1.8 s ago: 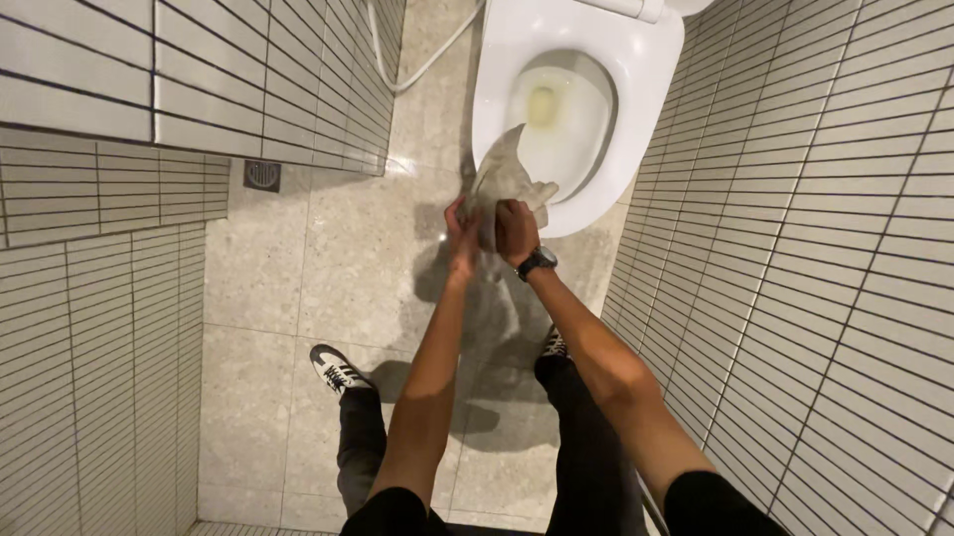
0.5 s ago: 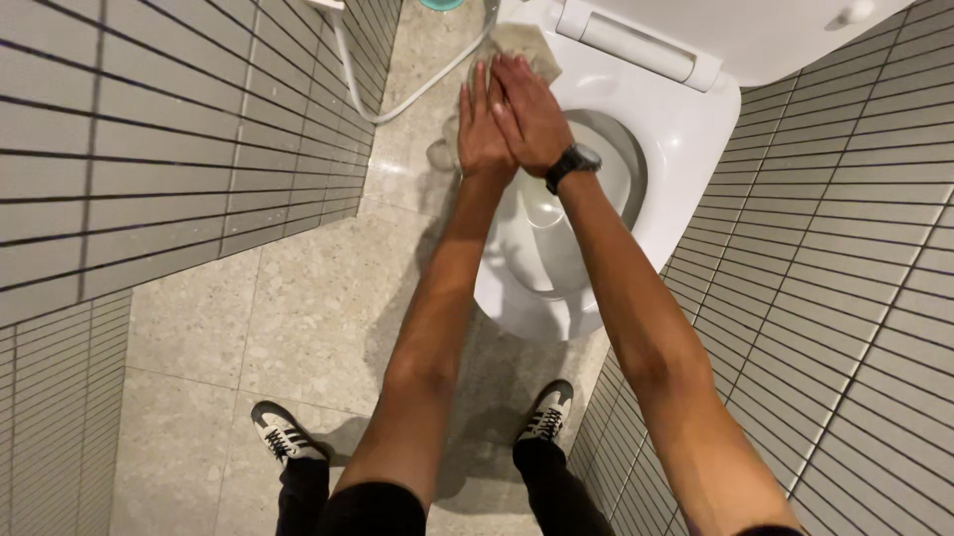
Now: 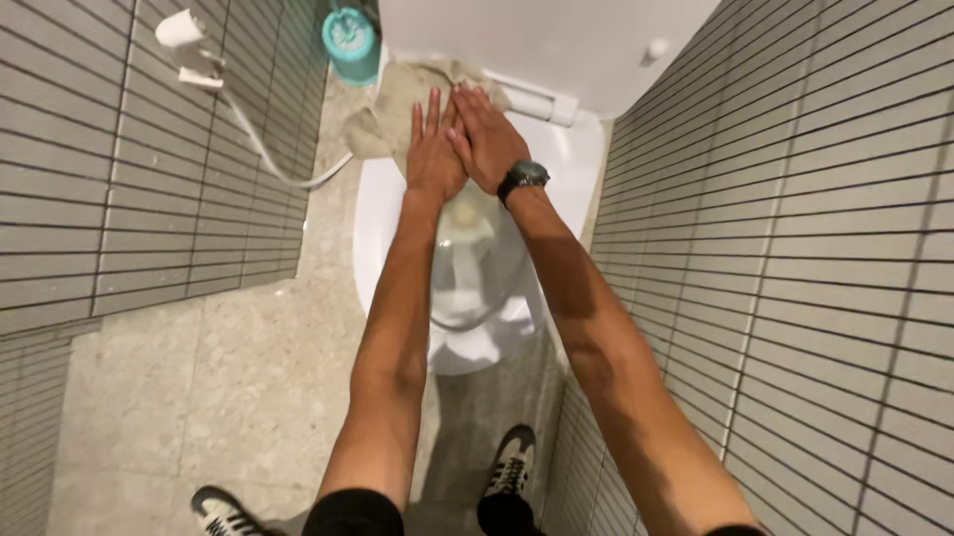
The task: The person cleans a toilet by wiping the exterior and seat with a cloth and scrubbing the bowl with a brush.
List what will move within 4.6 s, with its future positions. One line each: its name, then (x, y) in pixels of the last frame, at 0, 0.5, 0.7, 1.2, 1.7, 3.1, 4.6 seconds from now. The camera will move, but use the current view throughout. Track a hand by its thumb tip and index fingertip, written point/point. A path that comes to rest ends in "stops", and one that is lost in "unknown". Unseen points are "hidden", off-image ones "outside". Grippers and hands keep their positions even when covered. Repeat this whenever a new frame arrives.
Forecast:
beige cleaning cloth: (405, 107) (549, 189) (539, 253) (444, 320) (350, 172) (483, 307) (452, 145)
left hand: (474, 145)/(469, 96) (577, 246)/(589, 207) (563, 310)/(578, 276) (425, 377)/(441, 356) (356, 227)/(353, 193) (463, 361)/(484, 332) (354, 267)/(363, 273)
right hand: (452, 131)/(458, 88) (575, 225)/(587, 195) (554, 293)/(560, 261) (420, 364)/(436, 335) (317, 213)/(317, 188) (465, 344)/(488, 311) (456, 157)/(500, 102)

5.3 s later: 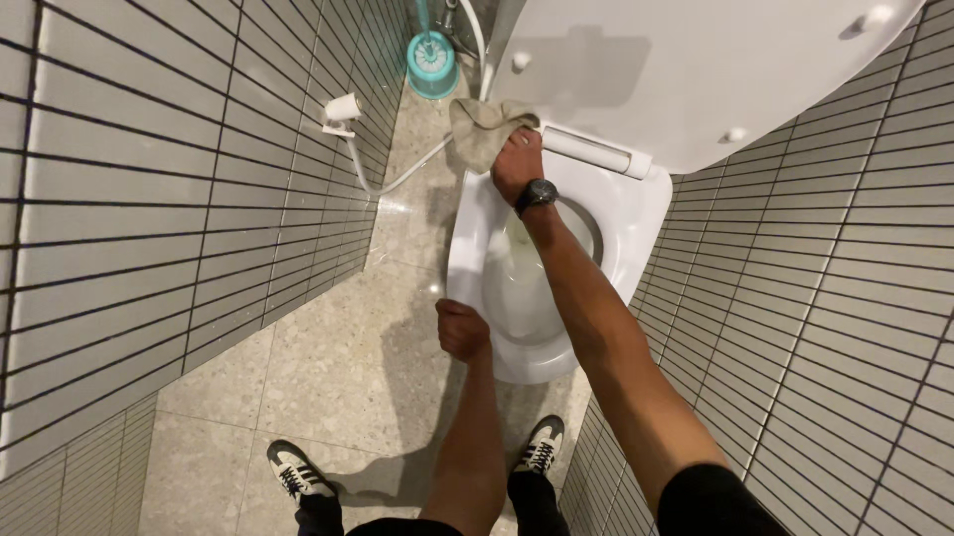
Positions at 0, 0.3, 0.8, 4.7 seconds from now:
beige cleaning cloth: (486, 130) (505, 112) (659, 223) (912, 312)
right hand: (501, 157)/(493, 149) (523, 146)/(501, 134) (622, 229)/(666, 210) (889, 319)/(930, 295)

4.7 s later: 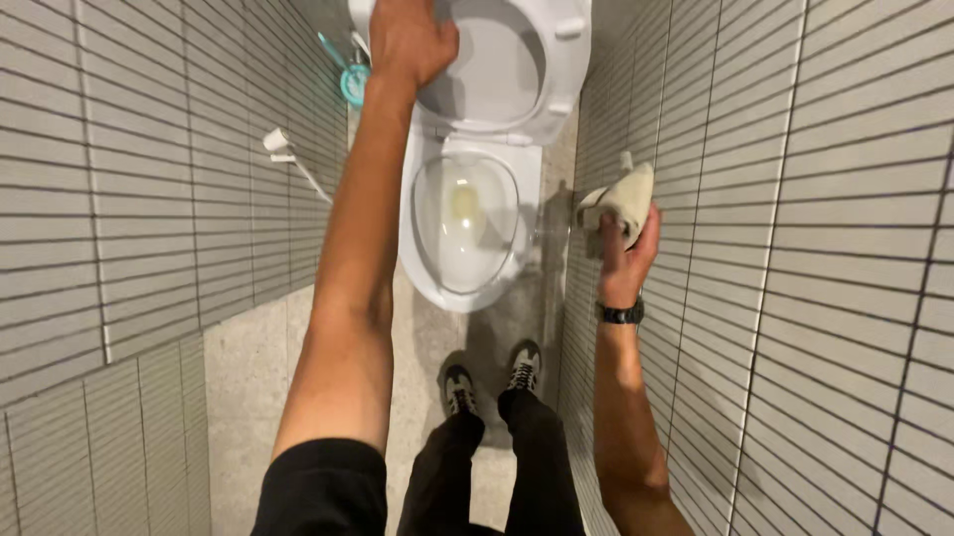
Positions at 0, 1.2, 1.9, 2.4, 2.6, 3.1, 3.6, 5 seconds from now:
beige cleaning cloth: (619, 205) (562, 58) outside (367, 112) (366, 109) (472, 130) (584, 153) (371, 198)
white toilet seat: hidden (469, 47) (476, 78) (481, 58) (483, 38) (481, 26) (472, 23) (500, 75)
right hand: (606, 213)/(627, 193) (535, 78)/(571, 53) (427, 33)/outside (384, 151)/(375, 135) (385, 146)/(378, 130) (431, 162)/(427, 158) (564, 167)/(573, 145) (386, 242)/(378, 226)

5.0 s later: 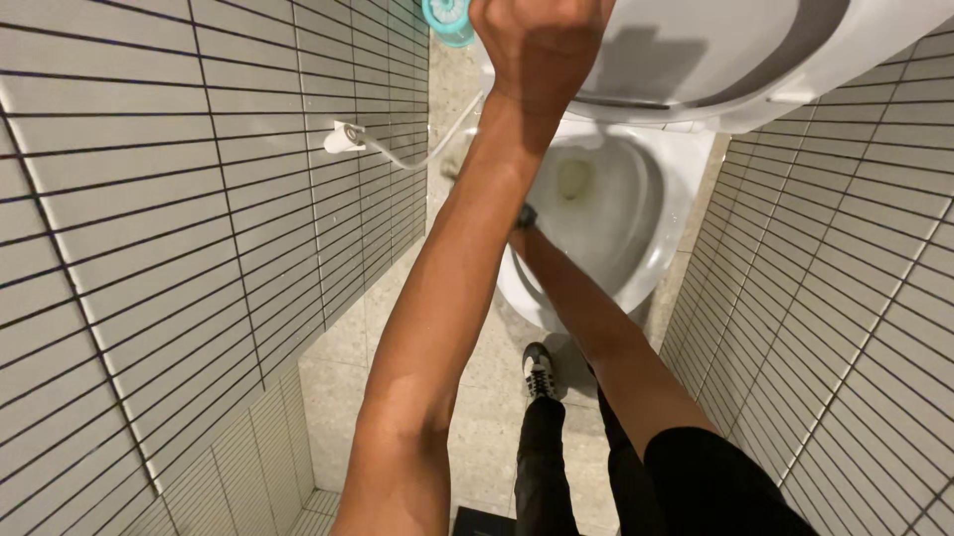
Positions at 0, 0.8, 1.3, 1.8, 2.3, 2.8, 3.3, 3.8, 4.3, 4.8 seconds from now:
beige cleaning cloth: (453, 168) (660, 162) (636, 235) (516, 267) (642, 266) (530, 367) (656, 241) (545, 285) (498, 117) (652, 145)
white toilet seat: (701, 45) (667, 106) (650, 136) stops
right hand: (470, 223)/(460, 203) (647, 202)/(653, 172) (616, 263)/(634, 241) (508, 304)/(504, 280) (634, 296)/(642, 270) (514, 377)/(525, 358) (619, 268)/(621, 253) (547, 291)/(539, 279) (522, 144)/(503, 134) (633, 206)/(638, 179)

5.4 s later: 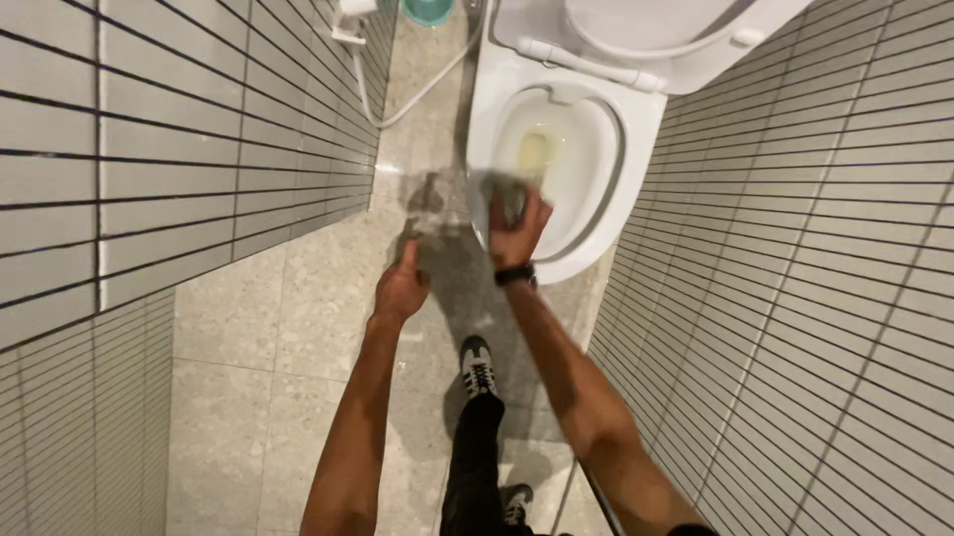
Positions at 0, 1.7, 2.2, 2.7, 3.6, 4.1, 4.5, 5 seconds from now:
beige cleaning cloth: (507, 201) hidden hidden (430, 153) (505, 254) (499, 250) (506, 252) (501, 245)
teal toilet brush: hidden outside outside outside (538, 156) (541, 146) (553, 144) (549, 143)
right hand: (497, 202)/(521, 188) outside outside outside (551, 183)/(553, 187) (561, 184)/(565, 183) (575, 187)/(572, 163) (578, 175)/(575, 165)

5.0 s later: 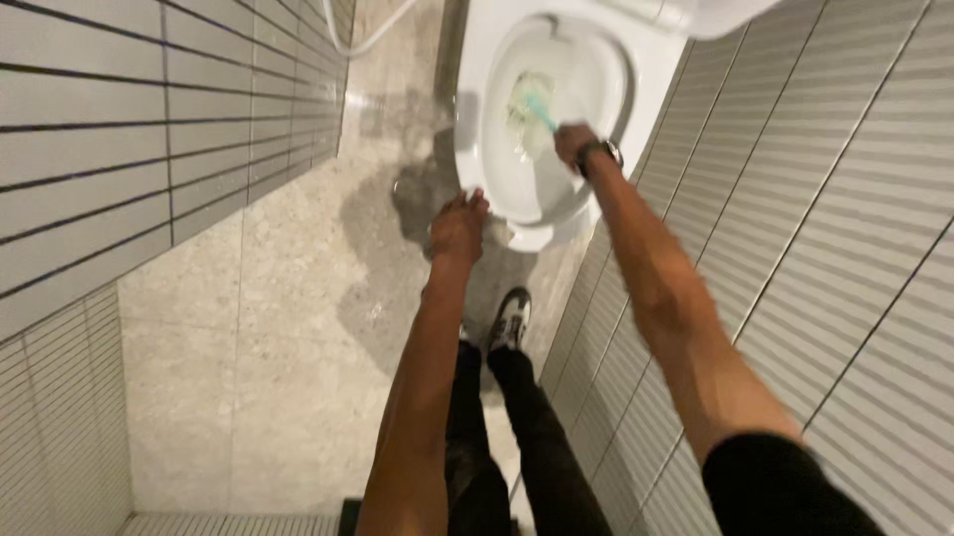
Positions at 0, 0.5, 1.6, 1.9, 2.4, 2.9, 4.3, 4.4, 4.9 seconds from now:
beige cleaning cloth: (486, 226) (488, 234) (490, 199) (496, 193) (501, 197) (504, 193) (503, 199) (500, 191) (506, 187)
teal toilet brush: (538, 109) (541, 105) (532, 122) (544, 130) (548, 128) (550, 99) (628, 83) (652, 90) (599, 125)
left hand: (478, 244)/(489, 211) (478, 225)/(488, 208) (486, 186)/(490, 162) (476, 179)/(489, 145) (480, 169)/(496, 139) (485, 180)/(501, 150) (469, 187)/(498, 167) (466, 193)/(495, 170) (477, 179)/(497, 163)
right hand: (568, 147)/(565, 135) (573, 124)/(571, 113) (545, 159)/(547, 153) (567, 164)/(565, 157) (551, 166)/(546, 180) (559, 142)/(553, 151) (692, 81)/(683, 87) (696, 87)/(698, 93) (612, 180)/(608, 171)

